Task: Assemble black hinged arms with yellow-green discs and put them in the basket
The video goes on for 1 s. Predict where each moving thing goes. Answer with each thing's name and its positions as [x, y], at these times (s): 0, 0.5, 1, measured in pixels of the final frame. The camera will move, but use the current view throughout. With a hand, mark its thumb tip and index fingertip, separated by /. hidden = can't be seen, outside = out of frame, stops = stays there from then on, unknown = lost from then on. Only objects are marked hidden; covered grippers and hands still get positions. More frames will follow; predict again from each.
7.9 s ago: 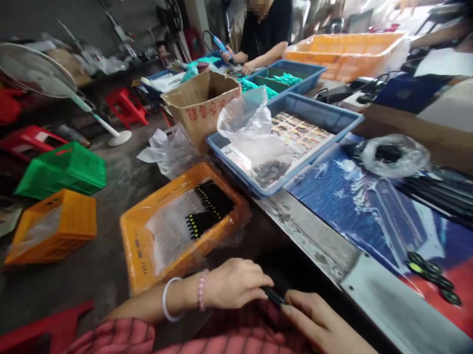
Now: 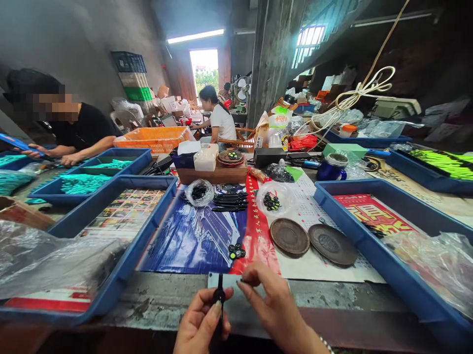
black hinged compass arms: [219, 303] [230, 306] [242, 309]
black cap with yellow-green disc: [241, 281] [245, 296] [248, 302]
right hand: [242, 278]/[245, 286] [249, 299]/[242, 303] [254, 308]/[251, 297]

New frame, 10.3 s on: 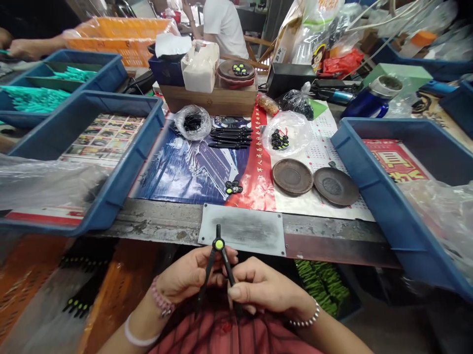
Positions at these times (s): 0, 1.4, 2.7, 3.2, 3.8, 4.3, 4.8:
black hinged compass arms: [219, 262] [224, 259] [211, 259] [207, 277] [208, 270] [205, 263] [210, 259]
black cap with yellow-green disc: [219, 244] hidden [207, 243] [200, 262] [203, 252] [202, 247] hidden
left hand: [204, 277]/[231, 256] [219, 269]/[234, 253] [218, 271]/[222, 260] [212, 293]/[221, 278] [210, 294]/[217, 267] [213, 272]/[215, 255] [208, 280]/[215, 282]
right hand: [230, 292]/[239, 307] [219, 262]/[226, 265] [211, 290]/[231, 301] [222, 308]/[248, 308] [217, 309]/[235, 312] [206, 294]/[225, 299] [204, 260]/[223, 275]

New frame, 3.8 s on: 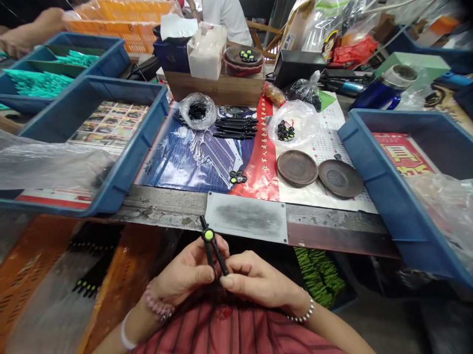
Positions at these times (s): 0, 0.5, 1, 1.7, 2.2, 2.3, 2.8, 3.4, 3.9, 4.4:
black hinged compass arms: [214, 252] [209, 247] [214, 243] [217, 252] [204, 240] [207, 242] [205, 255] [214, 246] [211, 248] [182, 288]
black cap with yellow-green disc: [208, 235] [206, 232] hidden hidden [200, 229] [202, 229] [203, 239] hidden hidden [192, 262]
left hand: [215, 273]/[222, 249] [218, 255]/[219, 240] [213, 263]/[219, 265] [215, 275]/[219, 274] [214, 251]/[215, 232] [217, 251]/[218, 231] [190, 291]/[219, 244] [215, 258]/[224, 245] [202, 265]/[215, 246] [184, 271]/[195, 261]
right hand: [223, 286]/[239, 291] [211, 274]/[229, 280] [210, 242]/[226, 258] [208, 251]/[223, 254] unknown

